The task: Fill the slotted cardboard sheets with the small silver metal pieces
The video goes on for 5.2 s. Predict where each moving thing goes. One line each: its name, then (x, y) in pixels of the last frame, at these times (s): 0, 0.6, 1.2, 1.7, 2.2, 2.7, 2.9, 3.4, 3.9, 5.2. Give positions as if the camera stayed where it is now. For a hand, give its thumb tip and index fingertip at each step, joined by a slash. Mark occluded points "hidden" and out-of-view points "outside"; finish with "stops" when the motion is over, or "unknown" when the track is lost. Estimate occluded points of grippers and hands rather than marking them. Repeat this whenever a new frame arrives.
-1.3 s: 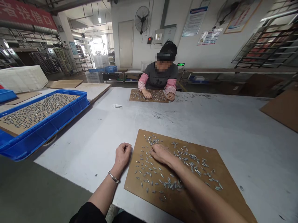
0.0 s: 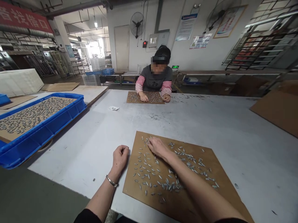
small silver metal pieces: (149, 142) (155, 158) (157, 156) (163, 149) (144, 142) (146, 142) (148, 144) (147, 144) (147, 144) (145, 139)
right hand: (150, 145)/(150, 147) (155, 162)/(156, 167) (160, 162)/(159, 165) (166, 151)/(161, 150) (148, 142)/(144, 142) (148, 145)/(149, 149) (151, 147)/(151, 151) (149, 146)/(149, 150) (149, 148)/(151, 152) (147, 137)/(147, 141)

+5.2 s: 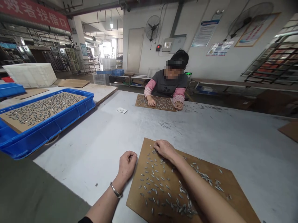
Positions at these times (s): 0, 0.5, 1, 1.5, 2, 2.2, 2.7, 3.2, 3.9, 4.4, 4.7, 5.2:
right hand: (155, 145)/(155, 149) (153, 146)/(152, 149) (156, 148)/(154, 150) (156, 147)/(155, 151) (155, 151)/(156, 154) (153, 145)/(153, 148) (156, 148)/(155, 150) (154, 153)/(154, 156) (153, 143)/(152, 146) (152, 143)/(153, 145) (160, 140)/(159, 142) (154, 143)/(154, 145)

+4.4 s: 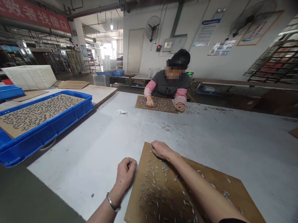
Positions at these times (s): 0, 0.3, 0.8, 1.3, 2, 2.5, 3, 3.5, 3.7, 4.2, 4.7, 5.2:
small silver metal pieces: (151, 148) (159, 147) (154, 148) (153, 148) (154, 144) (159, 149) (156, 150) (156, 155) (153, 154) (165, 160) (161, 159) (159, 161)
left hand: (135, 162)/(136, 166) (136, 162)/(137, 166) (136, 163)/(137, 167) (141, 146)/(145, 148) (145, 142)/(148, 144) stops
right hand: (153, 147)/(153, 149) (161, 145)/(159, 147) (155, 148)/(154, 150) (155, 148)/(154, 150) (155, 142)/(155, 145) (160, 149)/(159, 151) (157, 149)/(157, 152) (157, 154)/(157, 156) (154, 154)/(155, 157) (167, 158)/(166, 162) (163, 159)/(164, 163) (160, 163)/(161, 167)

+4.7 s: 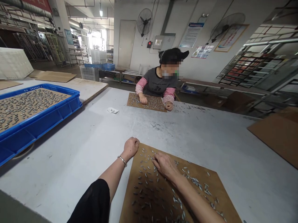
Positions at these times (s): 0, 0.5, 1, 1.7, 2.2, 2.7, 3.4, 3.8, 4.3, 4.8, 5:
small silver metal pieces: (152, 159) (151, 161) (153, 152) (166, 164) (158, 159) (155, 156) (153, 151) (156, 148) (150, 149) (140, 145) (140, 146)
right hand: (154, 159)/(155, 162) (152, 163)/(153, 167) (154, 150)/(153, 152) (167, 165)/(165, 167) (159, 159)/(158, 163) (157, 156)/(157, 159) (154, 150)/(153, 152) (157, 148)/(156, 150) (152, 147)/(150, 149) (142, 146)/(142, 148) (140, 148)/(140, 151)

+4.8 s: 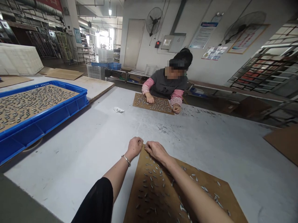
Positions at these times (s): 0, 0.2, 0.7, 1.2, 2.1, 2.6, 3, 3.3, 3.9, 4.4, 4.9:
small silver metal pieces: (145, 146) (145, 148) (169, 155) (165, 159) (164, 160) (147, 156) (163, 154) (164, 162) (160, 159) (158, 159) (159, 168)
right hand: (148, 148)/(147, 150) (146, 150)/(146, 152) (171, 154)/(170, 158) (166, 158)/(167, 163) (165, 162)/(165, 165) (149, 159)/(147, 161) (165, 155)/(161, 155) (167, 163)/(166, 166) (161, 160)/(162, 165) (160, 159)/(161, 164) (163, 171)/(162, 174)

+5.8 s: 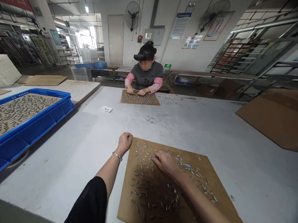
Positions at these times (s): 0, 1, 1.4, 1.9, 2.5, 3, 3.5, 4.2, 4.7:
small silver metal pieces: (153, 157) (148, 156) (151, 156) (150, 156) (159, 151) (152, 152) (155, 149) (152, 147) (155, 147)
right hand: (153, 156)/(155, 162) (149, 158)/(151, 163) (152, 156)/(152, 160) (152, 157)/(152, 160) (161, 150)/(162, 155) (152, 154)/(153, 157) (156, 148)/(156, 151) (154, 145)/(154, 149) (155, 146)/(156, 149)

